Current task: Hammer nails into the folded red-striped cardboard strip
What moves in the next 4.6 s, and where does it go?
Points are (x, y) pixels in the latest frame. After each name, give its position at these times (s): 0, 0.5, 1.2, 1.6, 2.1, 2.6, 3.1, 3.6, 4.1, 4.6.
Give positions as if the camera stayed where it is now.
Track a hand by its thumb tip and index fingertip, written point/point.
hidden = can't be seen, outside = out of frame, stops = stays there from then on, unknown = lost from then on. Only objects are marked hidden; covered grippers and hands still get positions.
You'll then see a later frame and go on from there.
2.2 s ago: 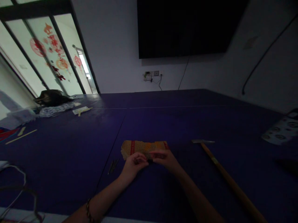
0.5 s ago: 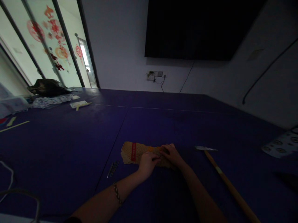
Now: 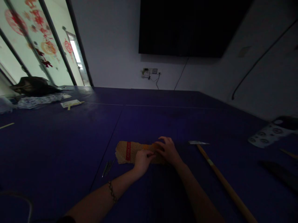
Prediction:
right hand: (157, 150)/(154, 146) (160, 160)/(158, 160) (157, 157)/(156, 154) (159, 157)/(157, 154) (159, 157)/(157, 154) (159, 158)/(158, 154) (159, 158)/(158, 154) (159, 157)/(157, 154) (157, 157)/(155, 157) (156, 157)/(155, 157)

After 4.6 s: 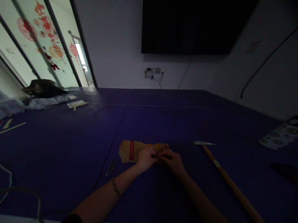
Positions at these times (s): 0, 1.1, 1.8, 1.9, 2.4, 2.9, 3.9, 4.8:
right hand: (160, 157)/(158, 157) (160, 156)/(159, 158) (161, 157)/(160, 158) (161, 158)/(161, 159) (161, 157)/(159, 157) (161, 156)/(160, 158) (169, 147)/(170, 156) (168, 148)/(168, 156)

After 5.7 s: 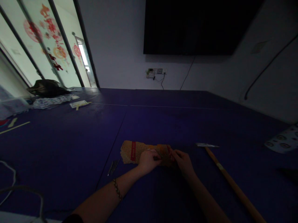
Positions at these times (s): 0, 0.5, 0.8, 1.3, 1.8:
right hand: (170, 149)/(170, 158) (169, 149)/(170, 158) (172, 149)/(172, 156) (228, 183)/(227, 185) (234, 184)/(237, 190)

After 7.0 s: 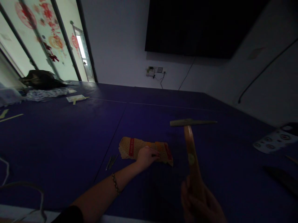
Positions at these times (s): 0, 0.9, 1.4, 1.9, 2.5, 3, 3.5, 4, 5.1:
wooden-handled hammer: (192, 159) (184, 146) (184, 145) (184, 145) (183, 145) (182, 145) (176, 147) (173, 149) (173, 150)
small metal nail: hidden hidden hidden hidden (134, 149) (147, 155) (154, 153) (154, 155) (153, 156)
left hand: (160, 158)/(160, 157) (158, 159)/(160, 152) (116, 154)/(116, 153) (115, 153)/(115, 156) (136, 150)/(135, 147) (147, 155)/(147, 156) (154, 156)/(154, 157) (155, 157)/(154, 159) (155, 157)/(152, 160)
right hand: (193, 191)/(187, 172) (182, 150)/(182, 151) (181, 149)/(184, 153) (180, 149)/(184, 154) (180, 149)/(184, 154) (178, 150)/(180, 153) (170, 151)/(171, 152) (167, 154)/(169, 154) (167, 155)/(169, 154)

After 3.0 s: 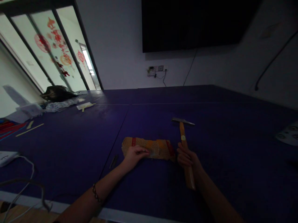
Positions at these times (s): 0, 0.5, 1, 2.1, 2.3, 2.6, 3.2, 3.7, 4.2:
wooden-handled hammer: (184, 142) (179, 144) (177, 146) stops
small metal nail: (149, 153) (157, 152) stops
left hand: (149, 154)/(149, 155) (158, 154)/(158, 155) (158, 155)/(158, 158) (158, 156)/(156, 159) (158, 156)/(156, 159) (157, 155)/(156, 158) (158, 156)/(155, 158) (157, 156)/(157, 156) (158, 154)/(158, 155)
right hand: (181, 147)/(183, 150) (173, 148)/(175, 149) (170, 152)/(173, 152) stops

